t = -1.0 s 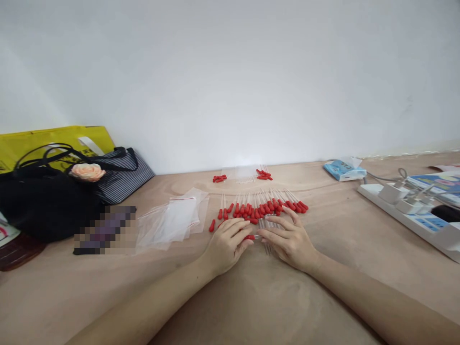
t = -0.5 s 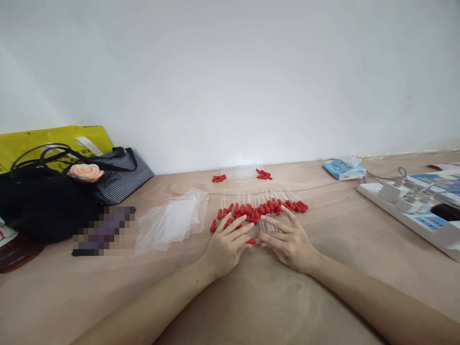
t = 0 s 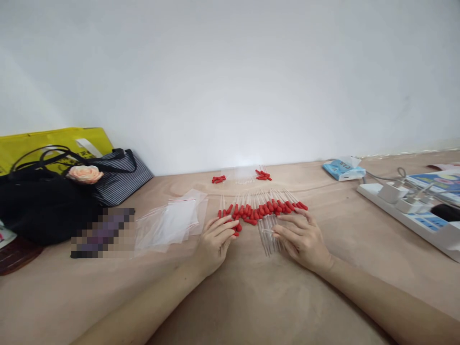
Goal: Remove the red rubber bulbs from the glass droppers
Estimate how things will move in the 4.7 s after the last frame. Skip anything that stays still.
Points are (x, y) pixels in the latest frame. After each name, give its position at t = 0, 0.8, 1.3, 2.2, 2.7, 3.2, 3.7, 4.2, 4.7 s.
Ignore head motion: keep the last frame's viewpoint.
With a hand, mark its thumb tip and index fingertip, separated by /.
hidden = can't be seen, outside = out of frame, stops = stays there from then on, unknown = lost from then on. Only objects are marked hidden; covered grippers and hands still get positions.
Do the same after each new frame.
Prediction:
red rubber bulb: (233, 237) (211, 216) (213, 224) hidden hidden hidden hidden hidden hidden
red rubber bulb: (219, 213) (219, 213) (219, 213) (217, 211) (243, 236) (245, 239) (244, 244) stops
glass dropper tube: (220, 201) (220, 201) (220, 201) (219, 195) (260, 234) (263, 240) (262, 244) stops
left hand: (236, 236)/(242, 235) (216, 216)/(213, 216) (217, 222)/(212, 222) (218, 203)/(217, 210) (242, 238)/(241, 240) (248, 242)/(251, 236) (243, 243)/(247, 245) (239, 242)/(247, 246) (236, 242)/(248, 239)
right hand: (276, 235)/(271, 232) (280, 225)/(273, 224) (277, 233)/(268, 231) (281, 224)/(276, 223) (267, 239)/(262, 222) (262, 240)/(257, 237) (264, 244)/(261, 242) (266, 243)/(262, 243) (270, 242)/(265, 239)

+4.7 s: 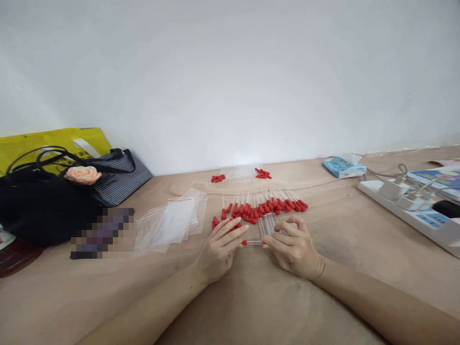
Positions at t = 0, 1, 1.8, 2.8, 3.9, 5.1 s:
red rubber bulb: (242, 242) (219, 212) hidden hidden hidden hidden
glass dropper tube: (260, 242) (265, 234) hidden hidden hidden hidden
red rubber bulb: (224, 213) (224, 213) (221, 207) (250, 214) (237, 216) (220, 208)
glass dropper tube: (223, 200) (223, 200) (220, 196) (267, 215) (274, 222) (267, 230)
left hand: (236, 242)/(248, 238) (224, 203)/(216, 211) (222, 200)/(222, 208) (249, 213)/(250, 218) (235, 217)/(239, 211) (218, 211)/(223, 205)
right hand: (270, 241)/(265, 238) (263, 232)/(263, 231) (256, 256)/(255, 228) (281, 218)/(274, 212) (275, 222)/(269, 217) (275, 226)/(263, 218)

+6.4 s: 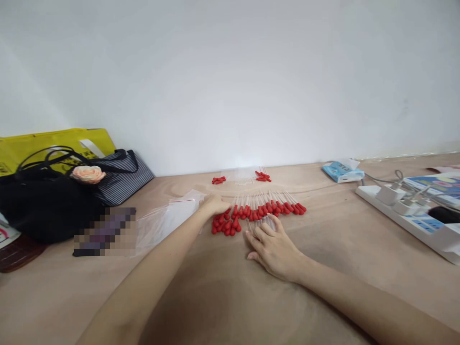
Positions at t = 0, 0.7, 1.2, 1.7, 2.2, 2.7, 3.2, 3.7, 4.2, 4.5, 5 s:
red rubber bulb: (228, 211) (239, 213) (245, 235) (247, 242) (232, 230) (222, 210) hidden hidden hidden hidden hidden
glass dropper tube: (232, 198) (258, 209) (264, 234) (264, 241) (268, 230) (259, 233) (257, 236) hidden hidden hidden hidden
red rubber bulb: (235, 210) (235, 210) (235, 210) (235, 210) (235, 210) (235, 210) (235, 210) (235, 212) (233, 213) (244, 243) (243, 245)
glass dropper tube: (237, 198) (237, 198) (237, 198) (237, 198) (237, 198) (237, 198) (237, 198) (237, 200) (240, 199) (261, 242) (260, 244)
left hand: (232, 206)/(225, 209) (237, 216)/(236, 219) (248, 239)/(247, 232) (245, 241)/(246, 244) (228, 229)/(234, 225) (222, 213)/(217, 206) (227, 209)/(225, 210) (239, 208)/(231, 212) (233, 212)/(232, 216) (239, 245)/(245, 244) (243, 246)/(245, 246)
right hand: (247, 255)/(245, 233) (272, 225)/(278, 203) (260, 237)/(255, 232) (262, 240)/(258, 240) (269, 231)/(264, 226) (259, 232)/(251, 227) (246, 245)/(249, 235) (253, 234)/(251, 227) (269, 226)/(270, 207) (258, 243)/(252, 235) (260, 245)/(254, 243)

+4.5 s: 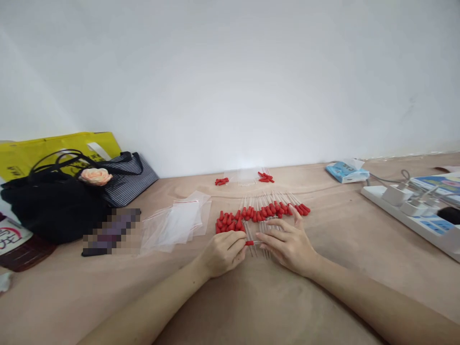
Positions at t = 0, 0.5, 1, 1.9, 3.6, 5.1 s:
red rubber bulb: (248, 243) (247, 245) (246, 245) (217, 209) (226, 208) (226, 208)
red rubber bulb: hidden hidden hidden (238, 214) (232, 197) (233, 243)
glass dropper tube: hidden hidden hidden (241, 202) (236, 180) (266, 236)
left hand: (242, 245)/(248, 244) (246, 246)/(249, 246) (244, 246)/(248, 249) (217, 213)/(214, 207) (235, 191)/(234, 195) (230, 242)/(234, 244)
right hand: (262, 243)/(255, 235) (264, 245)/(257, 244) (264, 245)/(260, 245) (264, 235)/(259, 234) (273, 225)/(270, 220) (270, 236)/(266, 235)

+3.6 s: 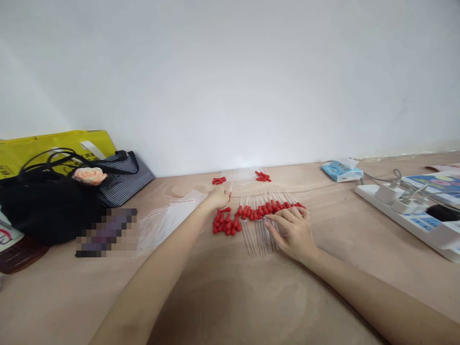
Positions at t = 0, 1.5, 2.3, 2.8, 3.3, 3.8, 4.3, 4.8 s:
red rubber bulb: (229, 196) (231, 242) (209, 219) (210, 222) hidden hidden hidden hidden
glass dropper tube: (233, 180) (263, 235) (253, 235) (251, 237) hidden hidden hidden hidden
red rubber bulb: (240, 211) (240, 211) (240, 211) (240, 211) (240, 210) (235, 204) (240, 232) (247, 234)
glass dropper tube: (242, 199) (242, 199) (242, 199) (242, 199) (242, 199) (240, 191) (257, 228) (264, 233)
left hand: (233, 190)/(231, 194) (227, 242)/(231, 243) (212, 215)/(212, 220) (208, 218)/(209, 222) (241, 210)/(235, 215) (233, 205)/(233, 211) (236, 234)/(238, 233) (248, 241)/(251, 231)
right hand: (270, 224)/(267, 219) (267, 235)/(263, 234) (251, 241)/(249, 233) (249, 252)/(248, 235) (268, 228)/(266, 226) (269, 228)/(266, 226) (260, 233)/(253, 220) (259, 234)/(254, 232)

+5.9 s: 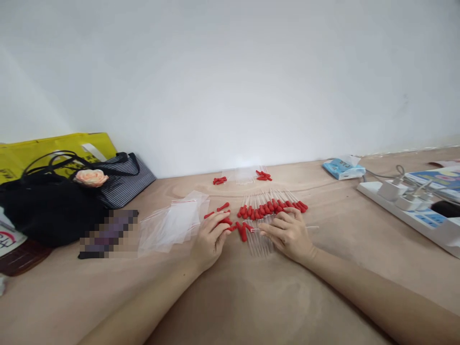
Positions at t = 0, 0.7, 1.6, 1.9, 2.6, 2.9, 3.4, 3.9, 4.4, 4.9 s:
red rubber bulb: (230, 228) (208, 213) hidden hidden hidden hidden hidden hidden hidden hidden
glass dropper tube: (310, 227) (310, 227) (294, 230) (288, 224) (286, 230) (284, 229) (286, 234) hidden hidden hidden
red rubber bulb: hidden (233, 251) (219, 232) (222, 231) hidden hidden hidden hidden hidden hidden
glass dropper with red bulb: hidden (242, 206) (242, 206) (242, 206) (241, 207) (242, 204) (241, 200) (229, 203) (224, 213) (228, 215)
left hand: (225, 230)/(230, 230) (217, 216)/(209, 220) (224, 235)/(221, 238) (216, 224)/(212, 226) (241, 212)/(235, 215) (244, 211)/(238, 215) (239, 203)/(235, 210) (224, 219)/(218, 219) (223, 220)/(220, 214) (228, 224)/(224, 218)
right hand: (266, 230)/(262, 228) (256, 239)/(253, 233) (309, 234)/(304, 228) (304, 232)/(300, 228) (286, 217)/(287, 218) (286, 214)/(286, 215) (285, 229)/(287, 232) (298, 224)/(294, 226) (291, 229)/(280, 230) (291, 228)/(271, 222)

